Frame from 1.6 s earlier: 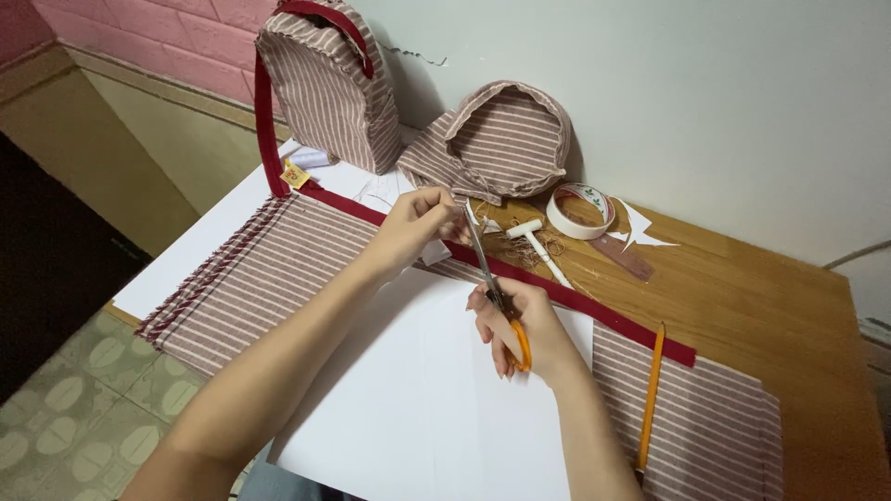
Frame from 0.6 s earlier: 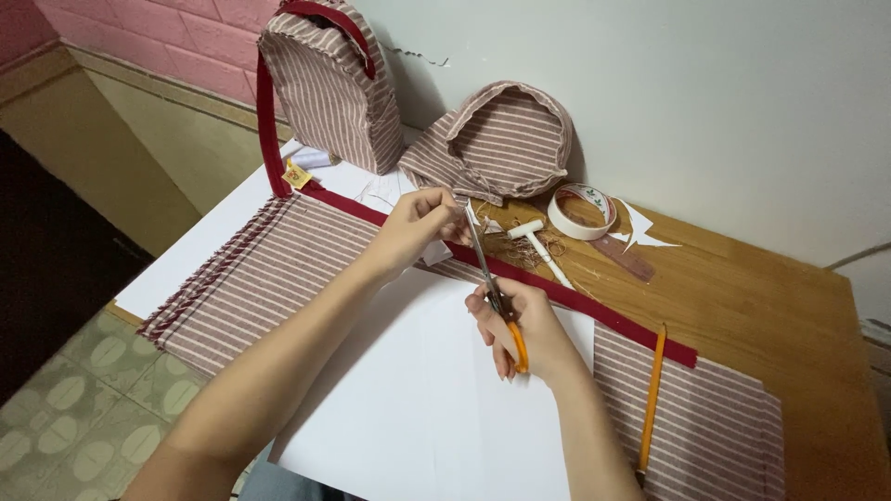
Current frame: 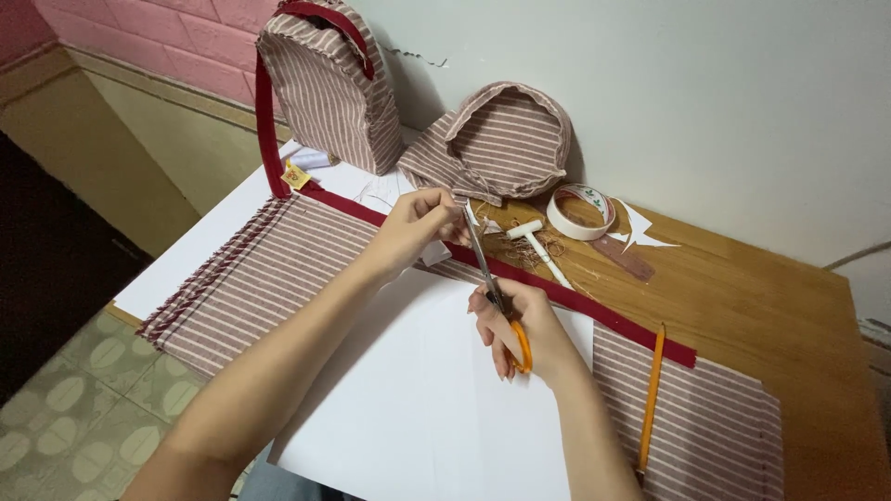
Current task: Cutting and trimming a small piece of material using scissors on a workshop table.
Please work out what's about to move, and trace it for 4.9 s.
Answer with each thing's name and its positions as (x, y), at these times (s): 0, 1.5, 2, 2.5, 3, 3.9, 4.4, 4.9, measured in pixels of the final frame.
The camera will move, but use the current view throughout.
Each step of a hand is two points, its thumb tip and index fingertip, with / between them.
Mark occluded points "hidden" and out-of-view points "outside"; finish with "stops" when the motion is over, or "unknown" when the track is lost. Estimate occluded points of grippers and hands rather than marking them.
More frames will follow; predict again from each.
orange-handled scissors: (494, 289) (548, 277) (551, 277) (553, 276) (514, 285) (508, 291) stops
small piece of material: (465, 212) (499, 275) (503, 274) (485, 246) (474, 216) stops
left hand: (463, 211)/(462, 222) (499, 279)/(494, 287) (497, 279)/(498, 283) (483, 243)/(490, 245) (467, 202)/(472, 207) (476, 209)/(478, 217) stops
right hand: (467, 296)/(472, 308) (507, 279)/(535, 275) (514, 275)/(540, 273) (524, 258)/(519, 259) (496, 273)/(478, 291) (480, 303)/(485, 298) stops

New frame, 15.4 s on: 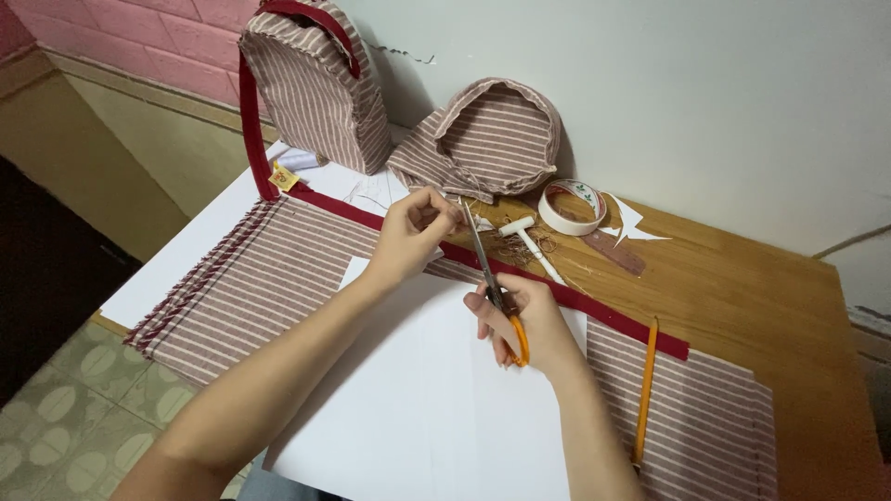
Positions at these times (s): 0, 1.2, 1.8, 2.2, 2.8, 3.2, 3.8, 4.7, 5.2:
orange-handled scissors: (493, 285) (494, 287) (493, 287) (494, 286) (493, 287) (494, 287) (494, 287) (500, 277) (512, 255)
left hand: (459, 215)/(458, 221) (459, 215)/(457, 220) (460, 213)/(456, 219) (460, 214)/(455, 220) (459, 214)/(456, 220) (459, 213)/(454, 220) (461, 212)/(456, 219) (459, 202)/(461, 208) (433, 189)/(440, 198)
right hand: (465, 297)/(473, 301) (463, 299)/(472, 302) (465, 301)/(473, 301) (464, 304)/(472, 298) (465, 304)/(470, 293) (466, 306)/(473, 291) (465, 308)/(473, 293) (466, 296)/(498, 258) (483, 281)/(503, 230)

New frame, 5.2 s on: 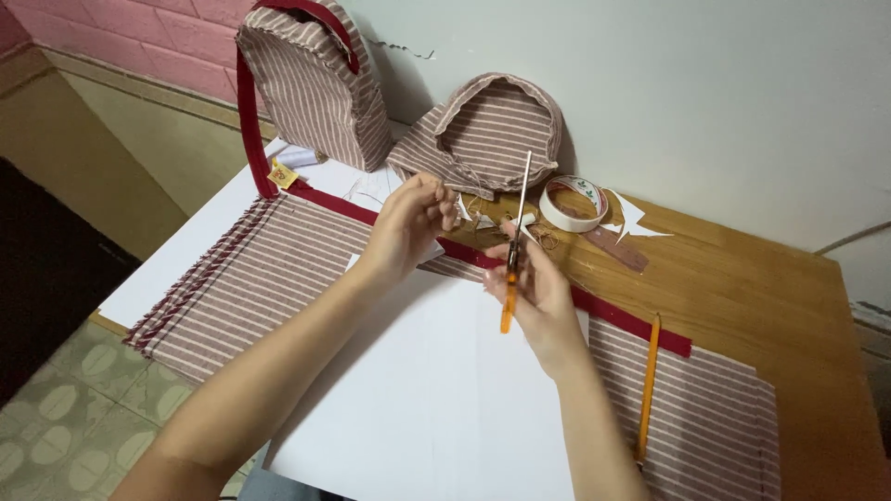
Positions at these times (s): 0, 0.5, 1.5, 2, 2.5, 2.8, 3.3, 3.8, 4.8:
orange-handled scissors: (514, 252) (499, 261) (492, 277) stops
left hand: (434, 186)/(440, 195) (449, 189)/(456, 201) (452, 196)/(454, 207) (452, 197)/(455, 207) (449, 194)/(452, 208) (449, 195)/(451, 207) (450, 196)/(454, 207) stops
right hand: (485, 279)/(505, 227) (491, 272)/(479, 270) (476, 294)/(476, 266) stops

